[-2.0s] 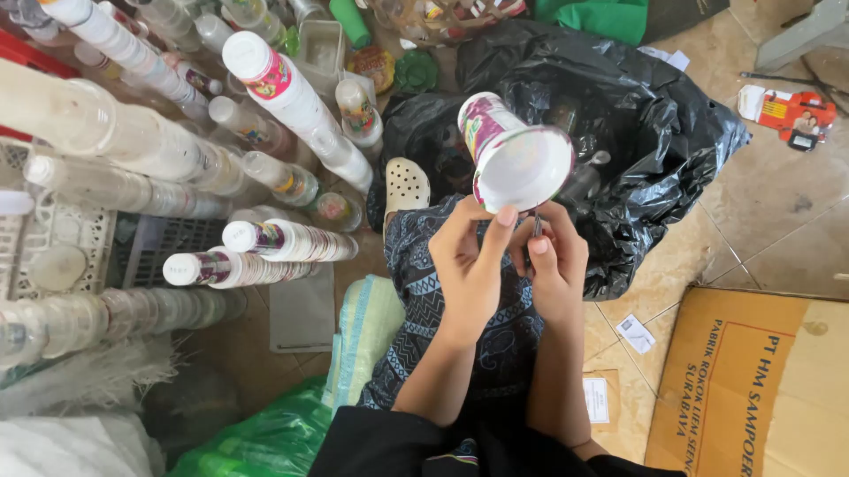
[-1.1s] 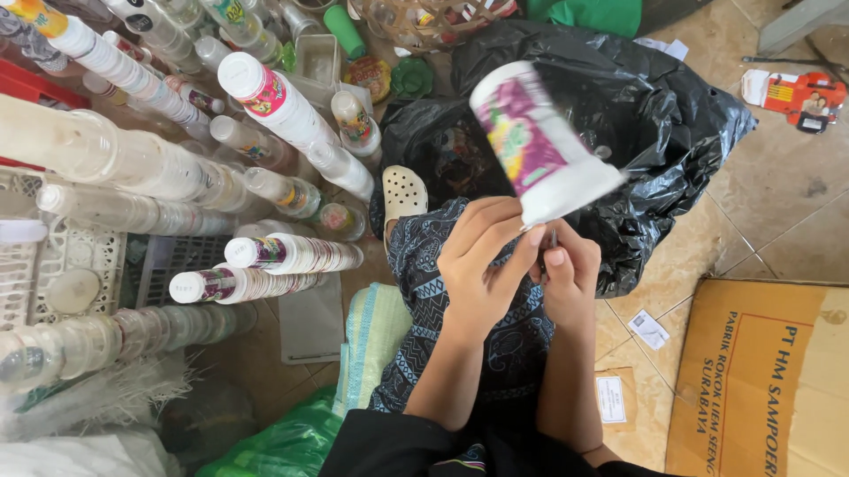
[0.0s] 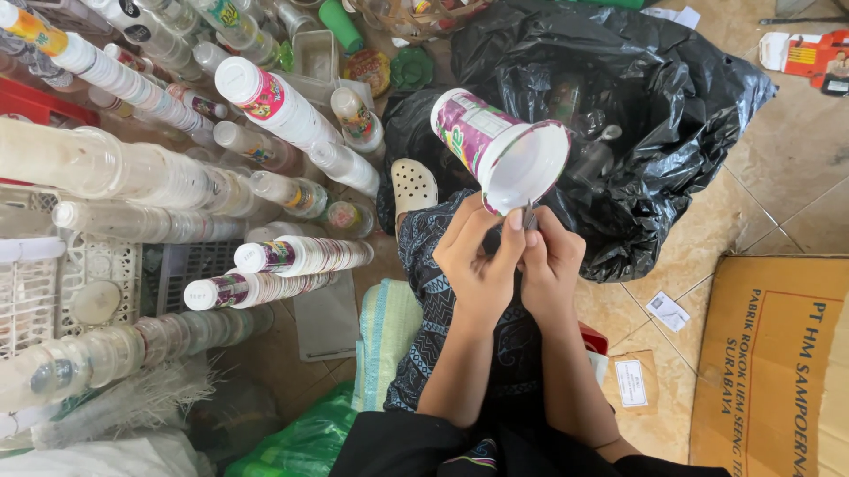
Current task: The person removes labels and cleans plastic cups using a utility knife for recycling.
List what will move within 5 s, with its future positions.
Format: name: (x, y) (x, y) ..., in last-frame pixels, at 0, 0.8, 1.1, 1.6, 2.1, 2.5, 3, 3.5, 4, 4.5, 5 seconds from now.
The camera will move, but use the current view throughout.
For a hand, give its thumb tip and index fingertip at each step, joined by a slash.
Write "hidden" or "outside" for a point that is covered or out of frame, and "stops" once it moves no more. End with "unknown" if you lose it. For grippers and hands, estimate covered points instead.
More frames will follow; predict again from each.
purple and white plastic cup: (499, 148) (505, 145) (503, 150) (490, 155) (488, 159) (526, 139) (539, 136) (550, 140) (554, 149) (543, 153) (540, 150)
red utility knife: (529, 231) (534, 224) (537, 229) (559, 233) (582, 238) (604, 247) (603, 244) (610, 248) (615, 254) stops
left hand: (516, 212)/(510, 205) (519, 208)/(515, 202) (520, 213)/(516, 210) (501, 221)/(494, 208) (501, 219)/(498, 218) (539, 211)/(529, 202) (556, 207)/(545, 198) (568, 215)/(563, 200) (569, 218)/(561, 208) (564, 220)/(555, 213) (560, 218)/(548, 211)
right hand: (528, 224)/(520, 238) (533, 221)/(536, 247) (535, 223)/(535, 247) (544, 214)/(542, 240) (598, 217)/(570, 217) (559, 216)/(573, 203) (567, 211)/(572, 202) (575, 210)/(583, 203) (577, 216)/(587, 210) (574, 218)/(584, 212) (581, 214)/(590, 209)

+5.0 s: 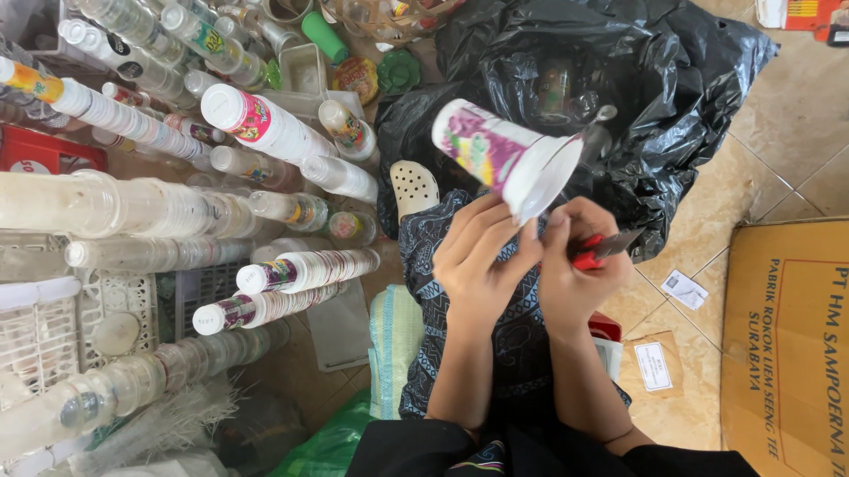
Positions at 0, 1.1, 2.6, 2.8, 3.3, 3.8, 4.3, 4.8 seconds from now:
purple and white plastic cup: (504, 155) (502, 155) (482, 165) (478, 169) (476, 171) (476, 171) (463, 170) (494, 172)
red utility knife: (596, 249) (588, 248) (538, 238) (541, 242) (540, 240) (539, 240) (541, 240) (558, 232)
left hand: (533, 220)/(519, 215) (534, 216)/(523, 213) (498, 224)/(489, 226) (494, 227)/(486, 227) (494, 229)/(485, 231) (495, 229)/(485, 229) (495, 231)/(485, 223) (509, 232)/(503, 224)
right hand: (559, 212)/(567, 205) (546, 212)/(549, 203) (524, 243)/(523, 235) (520, 244)/(528, 240) (519, 244)/(529, 242) (516, 245)/(529, 238) (518, 240)/(528, 236) (537, 225)/(550, 235)

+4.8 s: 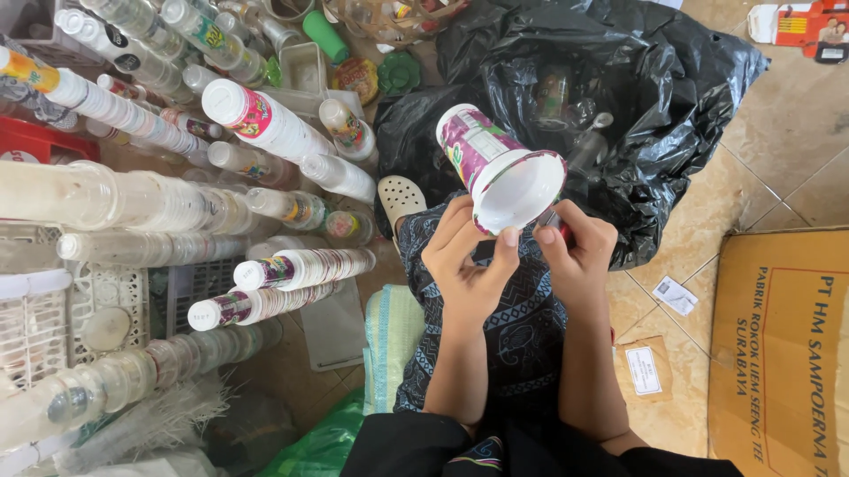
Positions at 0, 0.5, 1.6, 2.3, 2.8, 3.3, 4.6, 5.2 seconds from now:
purple and white plastic cup: (499, 167) (527, 170) (532, 189) (485, 172) (480, 183) (480, 192) (476, 212) (483, 214)
red utility knife: (560, 229) (574, 215) (594, 237) (554, 243) (544, 240) (543, 233) (550, 250) (550, 245)
left hand: (513, 226)/(507, 218) (528, 231)/(523, 219) (508, 222)/(535, 162) (496, 187)/(490, 136) (514, 203)/(488, 166) (499, 197)/(484, 160) (495, 219)/(496, 185) (514, 217)/(503, 189)
right hand: (539, 221)/(551, 233) (571, 209)/(555, 217) (555, 224)/(565, 227) (559, 233)/(594, 164) (539, 240)/(566, 180) (529, 235)/(575, 164) (525, 255)/(547, 207) (527, 249)/(566, 196)

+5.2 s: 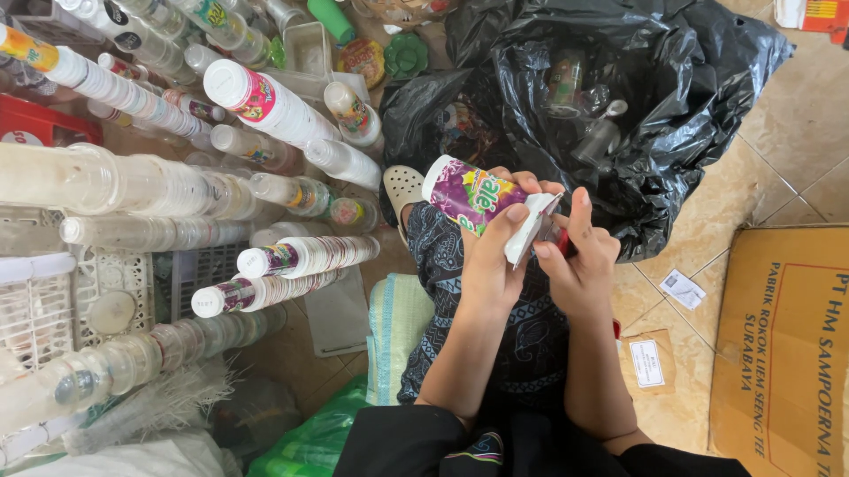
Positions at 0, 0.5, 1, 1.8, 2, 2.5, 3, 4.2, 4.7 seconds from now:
purple and white plastic cup: (488, 205) (480, 197) (475, 185) (487, 181) (484, 182) (478, 184) (475, 182) stops
red utility knife: (557, 238) (562, 234) (555, 231) (572, 227) (573, 228) (568, 225) stops
left hand: (521, 209)/(509, 179) (492, 194)/(498, 171) (467, 192)/(495, 147) (491, 186)/(510, 148) (482, 189)/(502, 150) (481, 189)/(489, 150) (481, 185)/(483, 150) (477, 181)/(482, 152) (485, 182)/(483, 149)
right hand: (533, 242)/(575, 188) (547, 228)/(591, 163) (528, 235)/(547, 188) (550, 225)/(566, 182) (551, 225)/(563, 183) (543, 229)/(559, 176) (545, 227)/(575, 182) (539, 223)/(549, 181) (542, 220)/(549, 183)

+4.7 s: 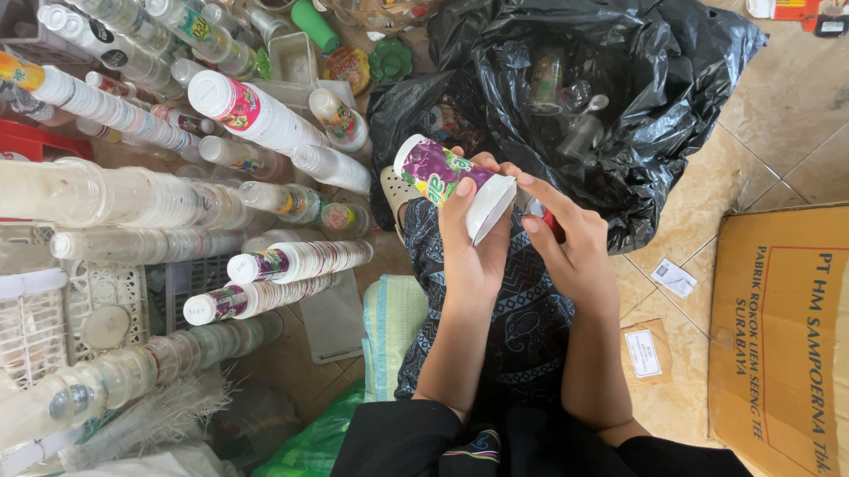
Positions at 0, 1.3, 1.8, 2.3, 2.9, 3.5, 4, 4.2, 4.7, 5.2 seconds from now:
red utility knife: (545, 217) (547, 214) (545, 211) (545, 211) (542, 208) (589, 200) (548, 219) (544, 229) (543, 221) (552, 223)
left hand: (465, 182)/(463, 149) (451, 195)/(452, 145) (450, 195)/(451, 146) (455, 195)/(451, 145) (455, 194)/(451, 146) (445, 188)/(470, 169) (443, 197)/(471, 164) (437, 190)/(454, 144) (441, 168)/(472, 136) (425, 171)/(463, 139)
right hand: (524, 217)/(529, 180) (529, 214)/(533, 175) (526, 216)/(534, 173) (527, 215)/(536, 176) (526, 213)/(531, 170) (582, 187)/(583, 147) (532, 220)/(566, 160) (522, 234)/(553, 172) (513, 227)/(538, 189) (535, 226)/(551, 200)

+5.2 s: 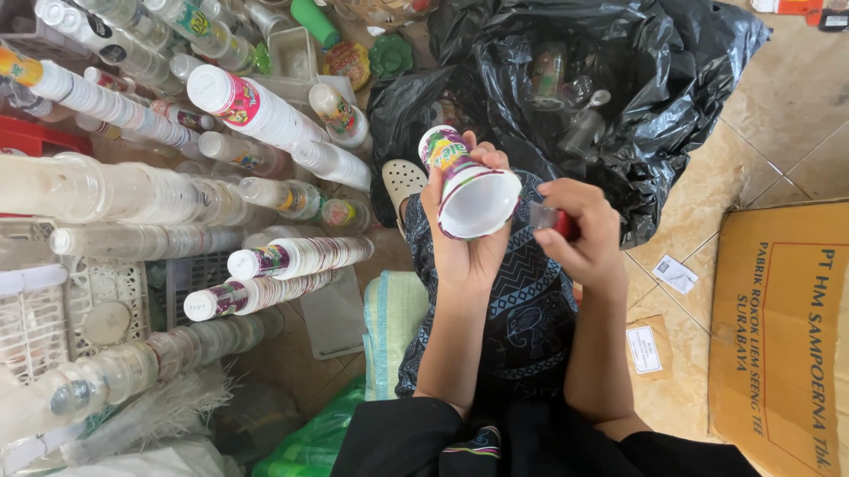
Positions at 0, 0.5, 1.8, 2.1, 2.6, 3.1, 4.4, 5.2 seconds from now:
purple and white plastic cup: (467, 186) (461, 184) (431, 193) (436, 187) (461, 174) (439, 189) (459, 212) (471, 220)
red utility knife: (557, 223) (539, 202) (554, 193) (553, 205) (560, 210) (556, 259) (559, 262) (567, 285)
left hand: (429, 168)/(468, 136) (423, 169)/(459, 141) (393, 190)/(417, 146) (409, 186)/(424, 142) (416, 167)/(459, 132) (388, 171)/(434, 141) (421, 215)/(461, 144) (481, 248)/(446, 160)
right hand: (540, 225)/(557, 199) (517, 214)/(530, 181) (543, 195)/(537, 162) (520, 204)/(545, 153) (521, 196)/(537, 186) (568, 240)/(563, 210) (549, 263)/(557, 232) (579, 259)/(562, 193)

